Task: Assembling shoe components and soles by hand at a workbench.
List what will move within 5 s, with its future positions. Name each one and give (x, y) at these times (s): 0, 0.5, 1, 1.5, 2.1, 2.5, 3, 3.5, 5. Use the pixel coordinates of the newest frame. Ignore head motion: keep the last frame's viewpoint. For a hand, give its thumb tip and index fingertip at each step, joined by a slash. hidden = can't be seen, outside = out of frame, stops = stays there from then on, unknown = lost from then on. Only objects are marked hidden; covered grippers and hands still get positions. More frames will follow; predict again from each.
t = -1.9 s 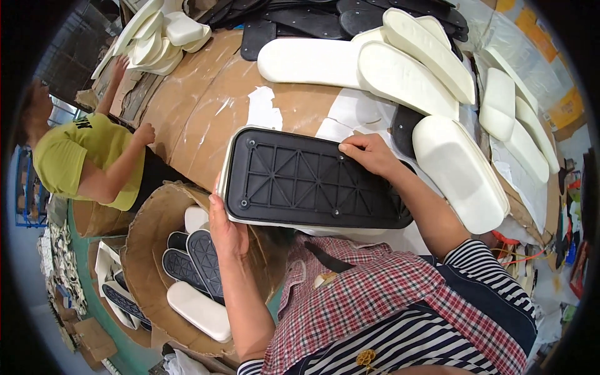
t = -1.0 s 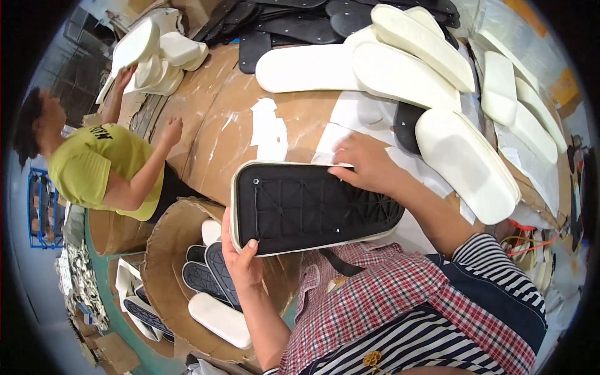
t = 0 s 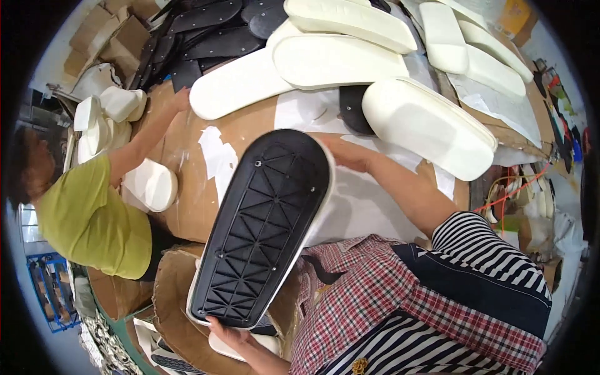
black ribbed plastic plate: (261, 225) (292, 167) (234, 165) (194, 223) (241, 173) (243, 171) (236, 177) (227, 182) (230, 207)
white foam pad: (317, 220) (352, 187) (284, 171) (242, 171) (261, 161) (248, 133) (274, 169) (263, 173) (152, 154)
left hand: (207, 316)/(208, 300) (226, 244)/(237, 227) (258, 199)/(175, 156) (238, 238)/(134, 186) (280, 180)/(195, 121) (289, 182)/(200, 117) (286, 184)/(209, 141) (271, 190)/(206, 149) (195, 200)/(186, 192)
right hand: (312, 145)/(304, 146) (374, 80)/(326, 82) (251, 147)/(244, 104) (248, 138)/(232, 104) (242, 136)/(229, 112) (244, 149)/(231, 109) (241, 140)/(223, 119) (235, 138)/(217, 121) (196, 131)/(188, 108)

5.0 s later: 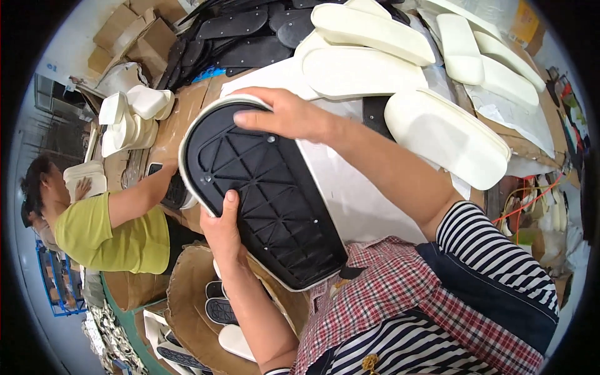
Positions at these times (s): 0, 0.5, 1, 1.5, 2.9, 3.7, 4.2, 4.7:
black ribbed plastic plate: (262, 197) (277, 226) (280, 230) (284, 226) (295, 219) (245, 225) (245, 221) (230, 234)
white foam pad: (192, 141) (227, 176) (220, 188) (223, 185) (234, 183) (223, 184) (281, 253) (269, 252)
left hand: (230, 188)/(219, 182) (165, 204)/(191, 188) (190, 223)/(207, 193) (200, 219)/(209, 191) (245, 195)/(237, 171) (233, 252)/(235, 237) (245, 242)/(247, 233) (232, 257)/(236, 246)
right hand: (239, 123)/(230, 102) (254, 203)/(228, 168) (248, 177)/(229, 177) (246, 174)/(229, 174) (264, 170)/(239, 164) (340, 209)/(329, 194) (300, 169)/(299, 176) (281, 197)/(277, 175)

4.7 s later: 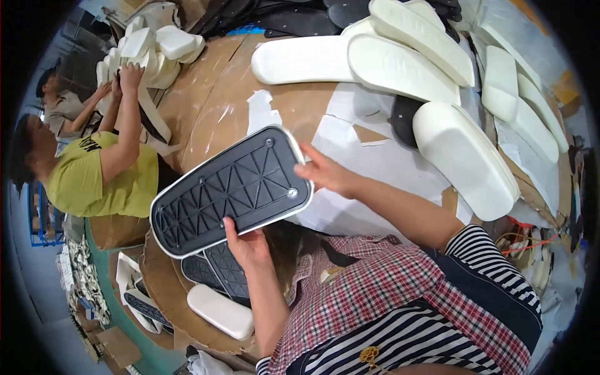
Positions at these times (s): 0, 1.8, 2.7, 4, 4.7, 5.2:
black ribbed plastic plate: (231, 194) (147, 267) (204, 250) stops
white foam pad: (267, 221) (160, 241) hidden hidden hidden hidden
white foam pad: (403, 68) (403, 68) (291, 187) (298, 196) (303, 195) (291, 211)
black ribbed plastic plate: (403, 120) (403, 120) (408, 100) (418, 156) (386, 157) (265, 131)
left hand: (227, 219)/(234, 208) (165, 290)/(168, 260) (276, 215)/(276, 207) (300, 229)/(295, 222) (310, 223)/(323, 234) (263, 218)/(266, 186)
right hand: (296, 169)/(294, 146) (383, 100)/(371, 95) (384, 144)/(384, 121) (466, 162)/(454, 132) (443, 150)/(435, 139) (383, 147)/(373, 131)

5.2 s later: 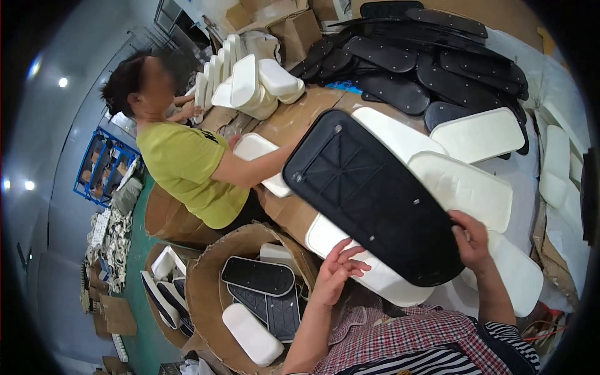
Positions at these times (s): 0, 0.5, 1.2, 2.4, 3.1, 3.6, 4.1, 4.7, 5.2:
white foam pad: (366, 267) (364, 278) (346, 262) (334, 228) (382, 288) (384, 290) (380, 290) (385, 285) (383, 286)
black ribbed plastic plate: (370, 197) (376, 238) (382, 243) (387, 264) (384, 258) (381, 259) (380, 257) (383, 249) (383, 250)
left hand: (345, 268)/(352, 241) (355, 265)/(356, 257) (364, 272)/(366, 280) (337, 275)/(341, 276) (339, 268)/(344, 273) (337, 266)/(336, 267) (328, 261)/(322, 251) (318, 252)/(321, 240) (315, 250)/(318, 241)
right hand: (455, 229)/(451, 215) (420, 234)/(419, 231) (425, 236)/(426, 237) (418, 244)/(422, 247) (414, 237)/(419, 240) (412, 237)/(418, 240) (415, 239)/(422, 242) (430, 233)/(432, 236) (428, 235)/(431, 237)

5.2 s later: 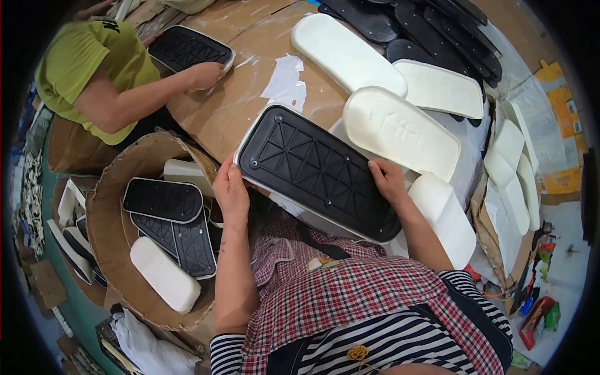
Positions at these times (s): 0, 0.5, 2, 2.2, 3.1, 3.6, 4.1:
white foam pad: (305, 214) (308, 211) (274, 185) (271, 184) (270, 184) (269, 189) (280, 198)
black ribbed plastic plate: (319, 172) (321, 173) (272, 154) (272, 153) (271, 154) (272, 156) (276, 157)
left hand: (233, 165)/(237, 153) (231, 164)/(237, 153) (331, 204)/(341, 168) (329, 202)/(342, 166) (324, 203)/(336, 168) (253, 163)/(247, 157) (269, 172)/(265, 164)
right hand: (371, 164)/(373, 167) (369, 160)/(368, 161) (345, 200)/(345, 176) (346, 197)/(344, 173) (345, 193)/(340, 170) (340, 174)/(335, 168) (355, 186)/(349, 175)

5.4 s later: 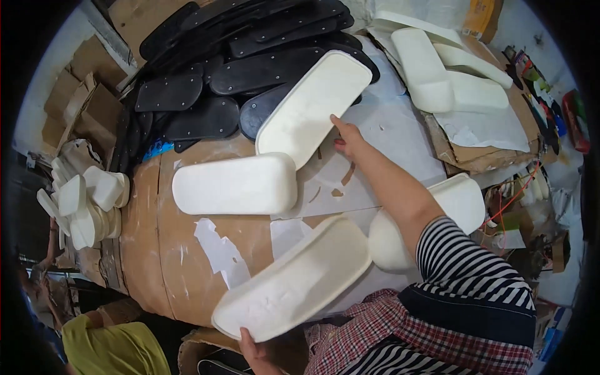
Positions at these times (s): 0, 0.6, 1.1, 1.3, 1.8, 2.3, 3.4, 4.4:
white foam pad: (292, 278) (305, 294) (310, 282) (310, 282) (310, 282) (310, 282) (284, 282) (296, 282)
white foam pad: (314, 108) (208, 168) stops
black ribbed plastic plate: (262, 108) (303, 116) (304, 104) (270, 145) (253, 242) (260, 252) (285, 191) (272, 230)
left hand: (240, 325)/(242, 316) (259, 326)/(256, 323) (243, 272)/(210, 268) (297, 231)/(222, 204) (235, 307)/(194, 297) (226, 338)/(223, 333) (244, 294)/(228, 287) (279, 320)/(282, 320)
right hand: (323, 118)/(326, 124) (335, 92)/(349, 82) (341, 68)/(342, 58) (276, 143)/(257, 113) (243, 227)/(224, 206) (272, 224)/(281, 216) (339, 187)/(342, 195) (322, 207)/(330, 212)

